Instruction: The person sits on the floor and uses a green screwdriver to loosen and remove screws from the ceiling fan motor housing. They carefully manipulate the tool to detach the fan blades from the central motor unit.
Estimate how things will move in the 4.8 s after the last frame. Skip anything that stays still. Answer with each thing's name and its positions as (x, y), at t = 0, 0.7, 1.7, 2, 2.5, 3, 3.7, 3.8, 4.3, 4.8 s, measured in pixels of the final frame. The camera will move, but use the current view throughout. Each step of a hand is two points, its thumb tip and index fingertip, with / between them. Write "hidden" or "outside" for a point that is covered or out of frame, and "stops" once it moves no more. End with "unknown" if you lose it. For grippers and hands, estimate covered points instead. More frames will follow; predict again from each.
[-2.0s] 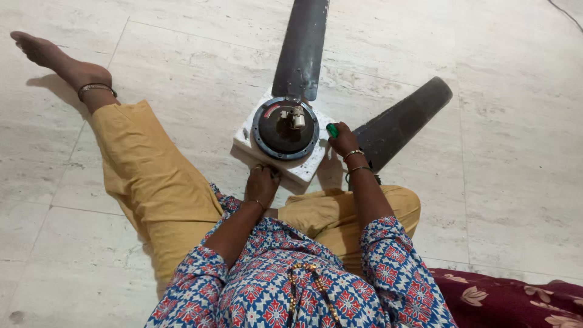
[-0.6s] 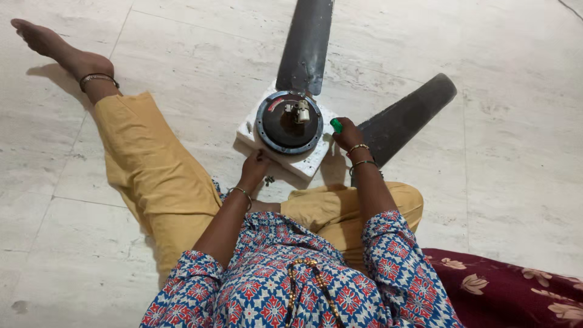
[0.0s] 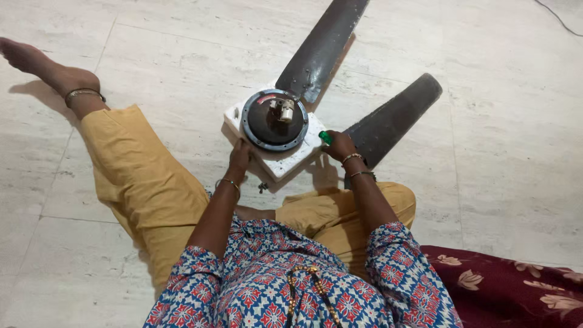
green-handled screwdriver: (325, 138) (310, 161) (325, 168) (350, 132) (317, 102) (310, 92) (300, 89) stops
ceiling fan motor with attached blade: (275, 120) (263, 118) (257, 121) stops
white foam block: (276, 137) (265, 136) stops
left hand: (249, 145)/(252, 142) (238, 128)/(231, 121) (233, 155)/(219, 143) (233, 156)/(219, 141) (234, 158)/(226, 142) stops
right hand: (321, 150)/(324, 134) (306, 169)/(308, 158) (311, 170)/(322, 164) (335, 128)/(342, 133) (304, 102)/(312, 103) (298, 97)/(308, 95) (289, 96)/(300, 89) (289, 97)/(299, 90) (291, 96)/(303, 91) (292, 95)/(304, 82)

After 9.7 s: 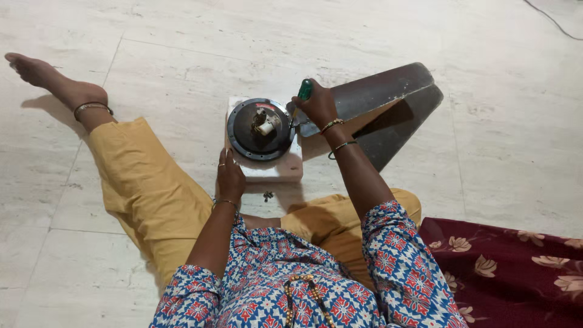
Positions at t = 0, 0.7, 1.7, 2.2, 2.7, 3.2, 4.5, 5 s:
left hand: (236, 164)/(229, 149) (242, 166)/(232, 149) (256, 168)/(231, 154) stops
right hand: (293, 99)/(304, 85) (300, 98)/(315, 69) (300, 95)/(318, 75) (297, 97)/(314, 80) (297, 95)/(315, 80) (292, 94)/(312, 72) (302, 91)/(309, 86) (304, 94)/(311, 87)

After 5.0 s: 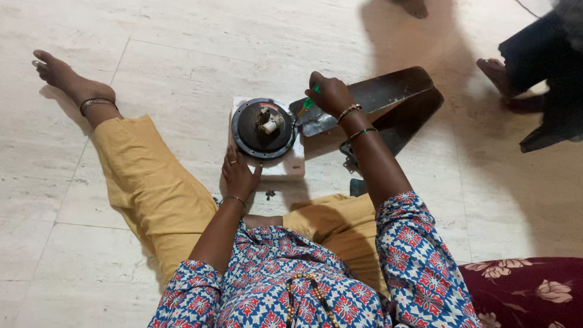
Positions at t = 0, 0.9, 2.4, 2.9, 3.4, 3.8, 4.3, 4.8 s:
right hand: (306, 93)/(313, 86) (308, 87)/(316, 78) (307, 87)/(315, 83) (316, 88)/(311, 80) (306, 86)/(308, 76) (302, 89)/(309, 84) stops

